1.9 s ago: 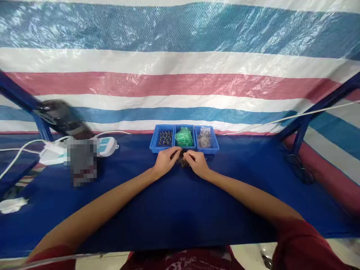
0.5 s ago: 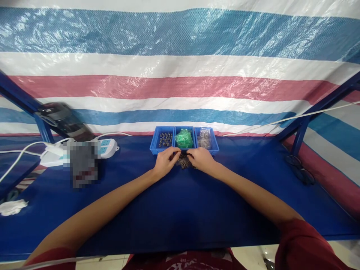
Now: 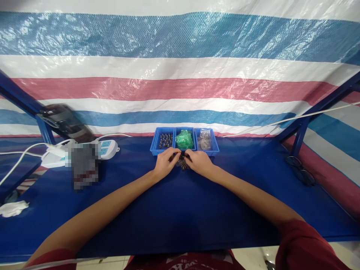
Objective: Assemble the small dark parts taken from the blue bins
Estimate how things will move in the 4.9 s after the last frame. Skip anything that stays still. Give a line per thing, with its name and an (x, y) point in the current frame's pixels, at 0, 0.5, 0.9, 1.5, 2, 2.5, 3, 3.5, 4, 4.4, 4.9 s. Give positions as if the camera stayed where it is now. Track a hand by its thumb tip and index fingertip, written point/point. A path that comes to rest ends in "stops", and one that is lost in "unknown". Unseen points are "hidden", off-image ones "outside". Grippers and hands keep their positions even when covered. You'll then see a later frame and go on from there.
small dark part: (181, 153) (184, 153) (185, 155) (181, 155) (180, 155) (183, 155) (183, 154) (170, 137) hidden hidden hidden
left hand: (179, 155)/(181, 153) (181, 157)/(185, 153) (183, 158)/(184, 155) (180, 158)/(181, 155) (180, 158)/(181, 155) (181, 157)/(183, 154) (181, 157)/(183, 154) (170, 138)/(171, 135) (175, 159)/(173, 156) (173, 167)/(171, 168) (164, 171)/(166, 164)
right hand: (185, 158)/(185, 156) (186, 156)/(184, 157) (187, 156)/(183, 156) (186, 157)/(193, 167) (190, 158)/(198, 166) (188, 158)/(197, 168) (193, 158)/(197, 169) (190, 160)/(195, 168) (187, 153)/(196, 160) (189, 153)/(198, 163) (189, 156)/(197, 165)

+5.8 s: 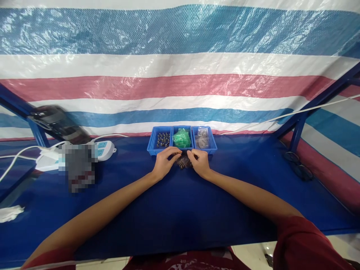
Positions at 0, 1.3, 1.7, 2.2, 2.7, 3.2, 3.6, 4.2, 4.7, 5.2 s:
right hand: (189, 152)/(197, 161) (184, 158)/(182, 156) (181, 160)/(181, 159) (185, 154)/(183, 154) (185, 152)/(184, 158) (185, 153)/(185, 159) (184, 153)/(186, 161) stops

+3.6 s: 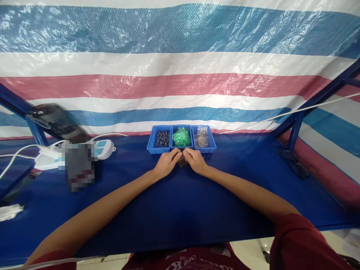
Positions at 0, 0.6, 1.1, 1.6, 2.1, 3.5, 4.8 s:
right hand: (184, 152)/(185, 159) (184, 152)/(186, 159) (185, 152)/(185, 159) (185, 153)/(186, 160) (185, 153)/(187, 160) (184, 154)/(184, 161) (184, 157)/(195, 164)

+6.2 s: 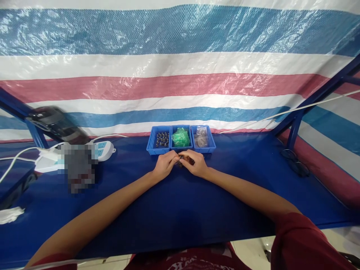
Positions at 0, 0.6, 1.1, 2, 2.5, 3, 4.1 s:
left hand: (179, 157)/(176, 164) (176, 155)/(177, 155) (180, 157)/(180, 154) stops
right hand: (181, 160)/(179, 156) (183, 156)/(181, 155) (184, 154)/(181, 156) (183, 156)/(183, 161) (182, 156)/(185, 163) stops

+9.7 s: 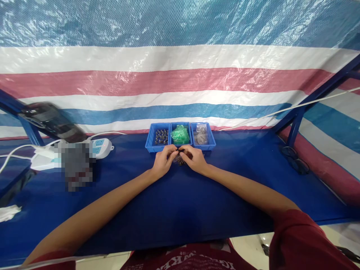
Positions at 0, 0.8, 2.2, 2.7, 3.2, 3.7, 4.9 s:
right hand: (181, 154)/(179, 151) (179, 157)/(180, 158) (182, 154)/(182, 155) (181, 154)/(182, 159) stops

